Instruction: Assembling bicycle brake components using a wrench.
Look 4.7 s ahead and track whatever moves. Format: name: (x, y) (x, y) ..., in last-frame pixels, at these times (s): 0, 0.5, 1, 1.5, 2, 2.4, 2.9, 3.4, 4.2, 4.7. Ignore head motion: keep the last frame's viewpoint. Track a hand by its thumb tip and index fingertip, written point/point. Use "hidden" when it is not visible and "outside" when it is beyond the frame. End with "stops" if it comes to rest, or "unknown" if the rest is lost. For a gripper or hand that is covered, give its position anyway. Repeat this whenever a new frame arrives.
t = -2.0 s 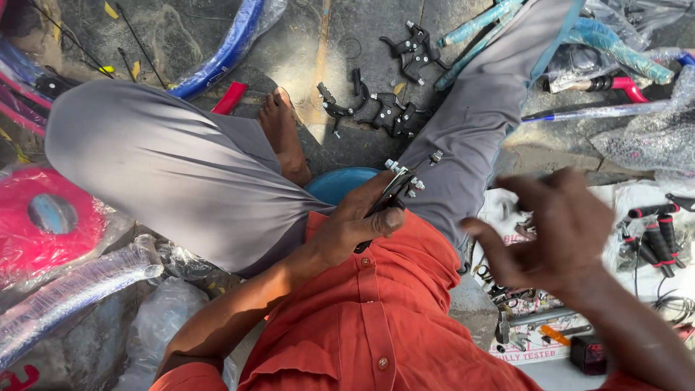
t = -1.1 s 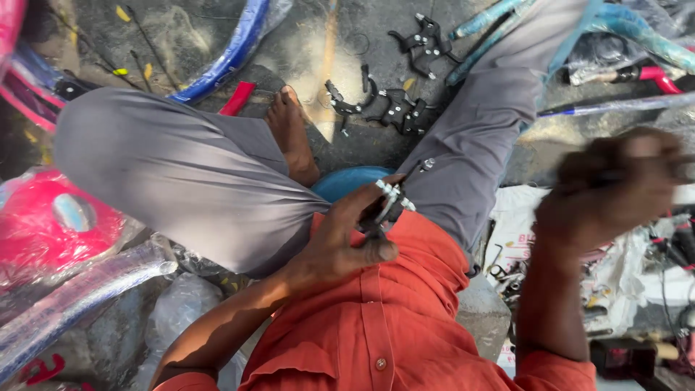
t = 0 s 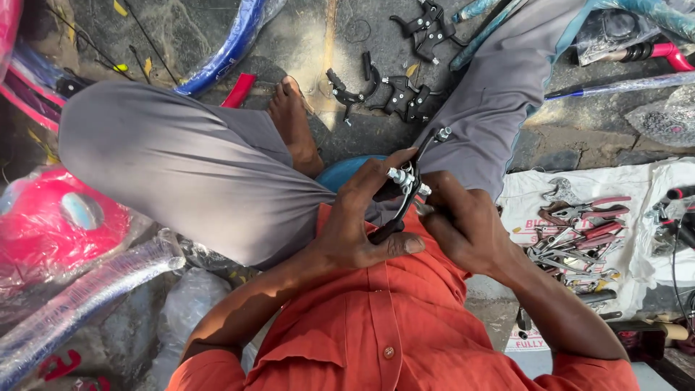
black bicycle brake caliper: (408, 190) (405, 199) (413, 210) (414, 192) (408, 192) (426, 204) (399, 190) (456, 189) (388, 174) hidden
small silver open-end wrench: (432, 206) (448, 192) (447, 214) (446, 235) (444, 203) (450, 209) (461, 175) (436, 178) (401, 183) hidden
left hand: (422, 252)/(408, 154) (413, 249)/(409, 170) (412, 264)/(427, 188) (416, 239)/(416, 169) (414, 245)/(419, 172) (427, 265)/(432, 176) (412, 270)/(419, 155) (348, 167)/(367, 147) (411, 204)/(374, 140) (376, 256)/(376, 249)
right hand: (448, 200)/(447, 171) (459, 188)/(451, 170) (476, 212)/(438, 189) (429, 217)/(439, 193) (447, 201)/(446, 196) (442, 216)/(441, 207) (448, 188)/(434, 217) (469, 190)/(460, 178) (403, 189)/(397, 194) (433, 232)/(421, 226)

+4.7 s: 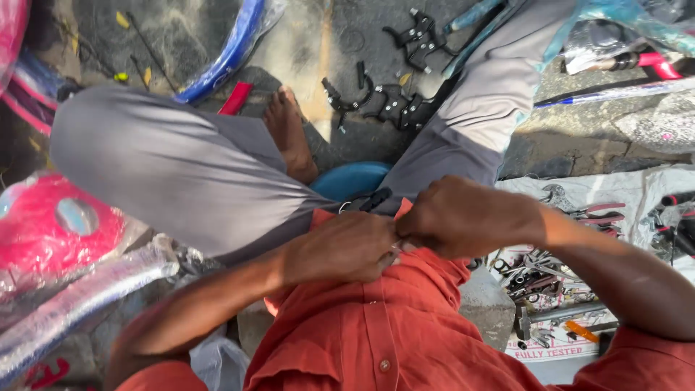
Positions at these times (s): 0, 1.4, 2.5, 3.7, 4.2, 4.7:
small silver open-end wrench: hidden (416, 190) (437, 201) (413, 198) (402, 222) (387, 210)
left hand: (371, 258)/(370, 250) (348, 180)/(382, 203) (348, 178)/(385, 203) (356, 183)/(393, 204) (346, 183)/(384, 202) (364, 190)/(391, 213)
right hand: (427, 233)/(415, 227) (422, 199)/(414, 189) (439, 219)/(441, 212) (433, 196)/(423, 184) (421, 223)/(416, 226) (402, 195)/(390, 197)

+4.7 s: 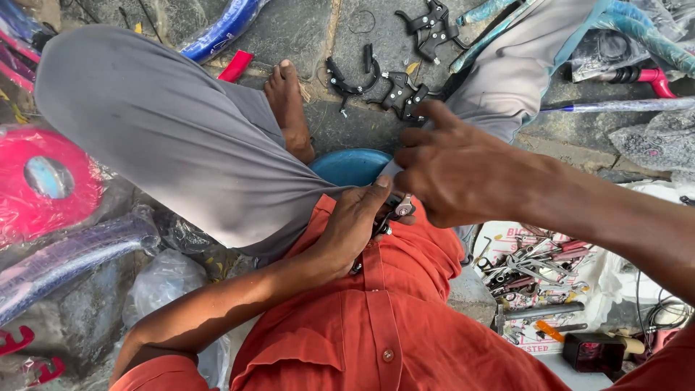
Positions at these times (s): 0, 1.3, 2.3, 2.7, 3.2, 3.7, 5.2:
black bicycle brake caliper: (386, 216) (387, 210) (386, 210) (386, 214) (366, 209) (379, 195) (367, 209)
small silver open-end wrench: (407, 202) (411, 217) (419, 210) (420, 203) (444, 201) (397, 145) (385, 208)
left hand: (383, 180)/(405, 206) (374, 177)/(395, 199) (378, 171)/(401, 198) (383, 174)/(399, 212) (356, 175)/(381, 201) (354, 196)/(352, 170) (354, 173)/(368, 198)
right hand: (425, 188)/(412, 190) (407, 226)/(412, 229) (429, 207)/(431, 218) (419, 216)/(431, 213) (432, 209)/(434, 209) (403, 158)/(388, 171) (387, 216)/(389, 216)

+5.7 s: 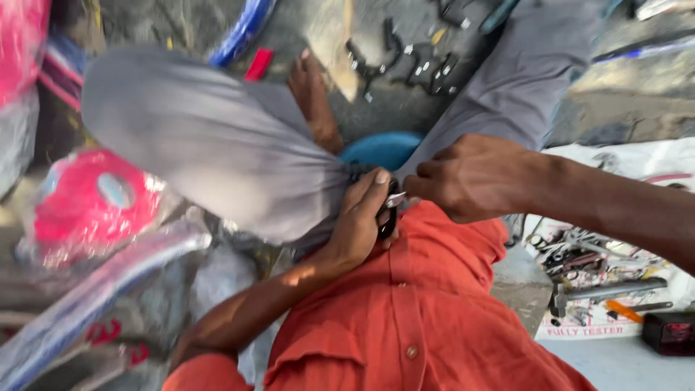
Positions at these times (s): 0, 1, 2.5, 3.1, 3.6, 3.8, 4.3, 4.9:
black bicycle brake caliper: (388, 209) (386, 200) (395, 201) (399, 205) (399, 203) (394, 205) (395, 217) (403, 207)
small silver open-end wrench: (404, 197) (398, 182) (416, 188) (421, 193) (421, 177) (433, 170) (436, 181) (440, 191)
left hand: (380, 175)/(392, 204) (357, 162)/(389, 174) (380, 158)/(416, 171) (379, 167)/(416, 181) (377, 163)/(419, 179) (373, 164)/(414, 179) (381, 172)/(408, 201) (390, 174)/(422, 188)
right hand: (432, 199)/(407, 190) (393, 192)/(404, 177) (408, 198)/(412, 183) (456, 181)/(431, 173) (470, 174)/(435, 156) (449, 183)/(438, 172) (423, 181)/(402, 175) (467, 196)/(444, 189)

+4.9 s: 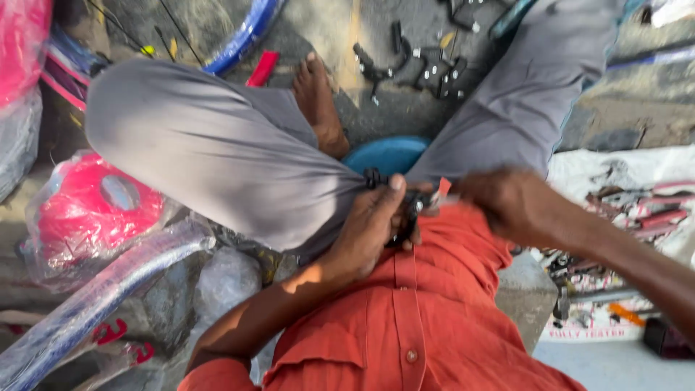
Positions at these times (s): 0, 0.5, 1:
black bicycle brake caliper: (408, 215) (398, 235) (404, 224)
left hand: (395, 183)/(428, 195) (396, 185)/(414, 212) (393, 184)/(421, 197)
right hand: (475, 204)/(451, 196) (455, 186)/(409, 183) (457, 190)/(460, 177)

